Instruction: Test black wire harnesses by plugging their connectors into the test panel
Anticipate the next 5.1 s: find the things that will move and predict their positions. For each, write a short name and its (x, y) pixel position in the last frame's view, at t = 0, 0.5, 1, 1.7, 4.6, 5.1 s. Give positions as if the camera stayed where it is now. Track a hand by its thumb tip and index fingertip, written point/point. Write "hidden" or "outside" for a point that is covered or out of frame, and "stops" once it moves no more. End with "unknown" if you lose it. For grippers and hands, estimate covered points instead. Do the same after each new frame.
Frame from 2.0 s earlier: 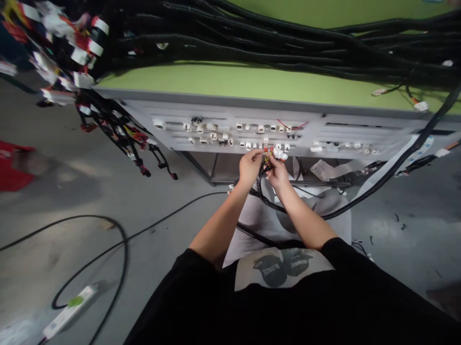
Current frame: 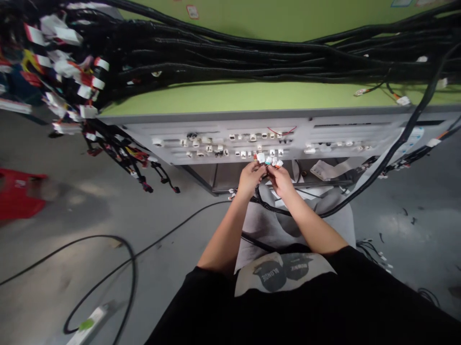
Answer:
black wire harness with white connectors: (266, 206) (267, 205) (262, 197) (270, 186) (283, 188) (283, 188)
left hand: (265, 168)/(263, 167) (265, 161)/(263, 166) (252, 140)/(252, 149) (263, 137)/(266, 143) stops
right hand: (267, 165)/(268, 167) (269, 165)/(269, 164) (259, 176)/(260, 172) (256, 183)/(257, 184) unknown

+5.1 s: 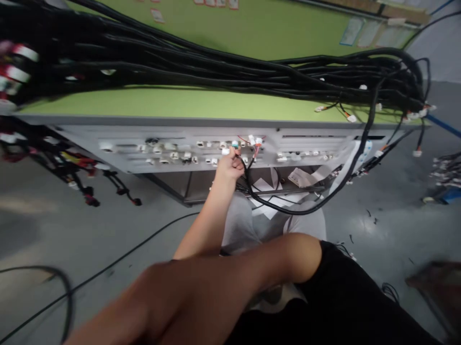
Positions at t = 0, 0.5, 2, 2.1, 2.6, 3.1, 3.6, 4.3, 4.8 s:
black wire harness with white connectors: (254, 196) hidden (240, 198) (240, 198) (242, 200) (237, 195) (235, 194) (230, 195) (228, 197)

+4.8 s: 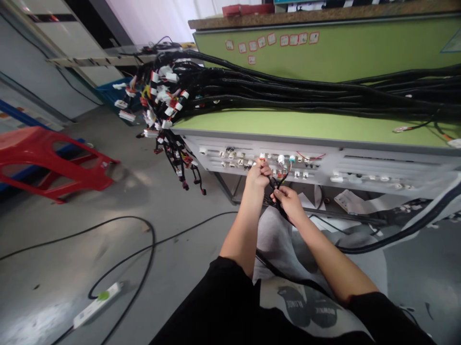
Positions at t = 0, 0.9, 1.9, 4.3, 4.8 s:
left hand: (262, 159)/(263, 162) (252, 166)/(254, 166) (271, 162)/(266, 166) (275, 180)/(276, 177) (275, 180)/(275, 177)
right hand: (273, 190)/(274, 194) (271, 189)/(272, 190) (271, 189)/(272, 188) (398, 194)/(378, 191) (337, 187)/(338, 191)

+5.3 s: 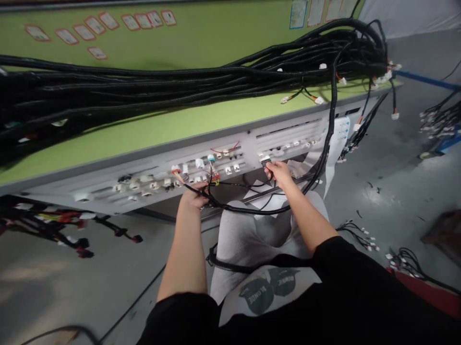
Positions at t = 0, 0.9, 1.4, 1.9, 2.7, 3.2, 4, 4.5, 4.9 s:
black wire harness with white connectors: (222, 206) (234, 207) (239, 209) (232, 208) (195, 213) (212, 203) (224, 208) stops
left hand: (209, 185)/(205, 183) (185, 214)/(180, 213) (205, 251)/(205, 252) (203, 227)/(206, 231) (181, 222)/(166, 217) (169, 205)/(168, 213) (172, 196)/(170, 202) (169, 194)/(168, 202) (168, 193)/(167, 201)
right hand: (266, 163)/(268, 169) (274, 164)/(275, 160) (228, 265)/(224, 268) (228, 212)/(226, 202) (138, 229)/(129, 229) (167, 204)/(167, 195) (226, 213)/(227, 206) (227, 214)/(226, 209) (230, 215)/(227, 210)

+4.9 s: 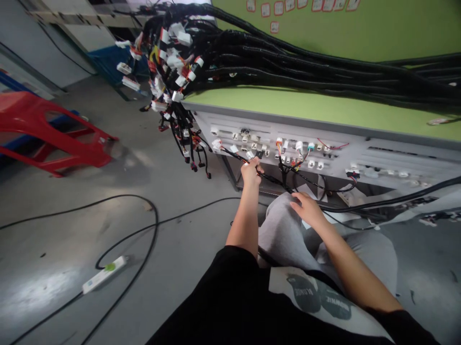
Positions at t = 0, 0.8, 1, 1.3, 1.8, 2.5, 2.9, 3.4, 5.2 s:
black wire harness with white connectors: (292, 192) (288, 191) (288, 190) (288, 190) (289, 193) (288, 194) (290, 194) (283, 197) (288, 190)
left hand: (259, 156)/(255, 162) (244, 169)/(249, 166) (243, 171)/(249, 167) (255, 173)/(253, 172) unknown
right hand: (292, 203)/(290, 197) (290, 192)/(290, 183) (287, 191)/(288, 185) (286, 191)/(282, 186) (287, 185)/(282, 178) (278, 176)/(275, 174) (270, 183)/(264, 180) (231, 181)/(228, 180) (266, 163)/(267, 163)

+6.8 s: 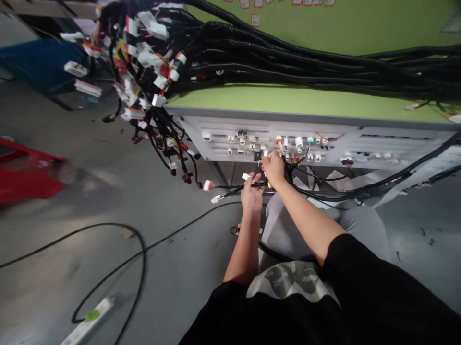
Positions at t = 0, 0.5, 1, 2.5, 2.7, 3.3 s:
black wire harness with white connectors: (294, 189) (295, 190) (289, 192) (283, 190) stops
left hand: (251, 176)/(254, 174) (251, 162)/(252, 169) (254, 151)/(246, 155) (229, 139)/(226, 142) (191, 124)/(207, 121) (181, 134)/(193, 126)
right hand: (266, 157)/(263, 157) (300, 189)/(299, 189) (290, 196)/(294, 205) (282, 193)/(289, 202) stops

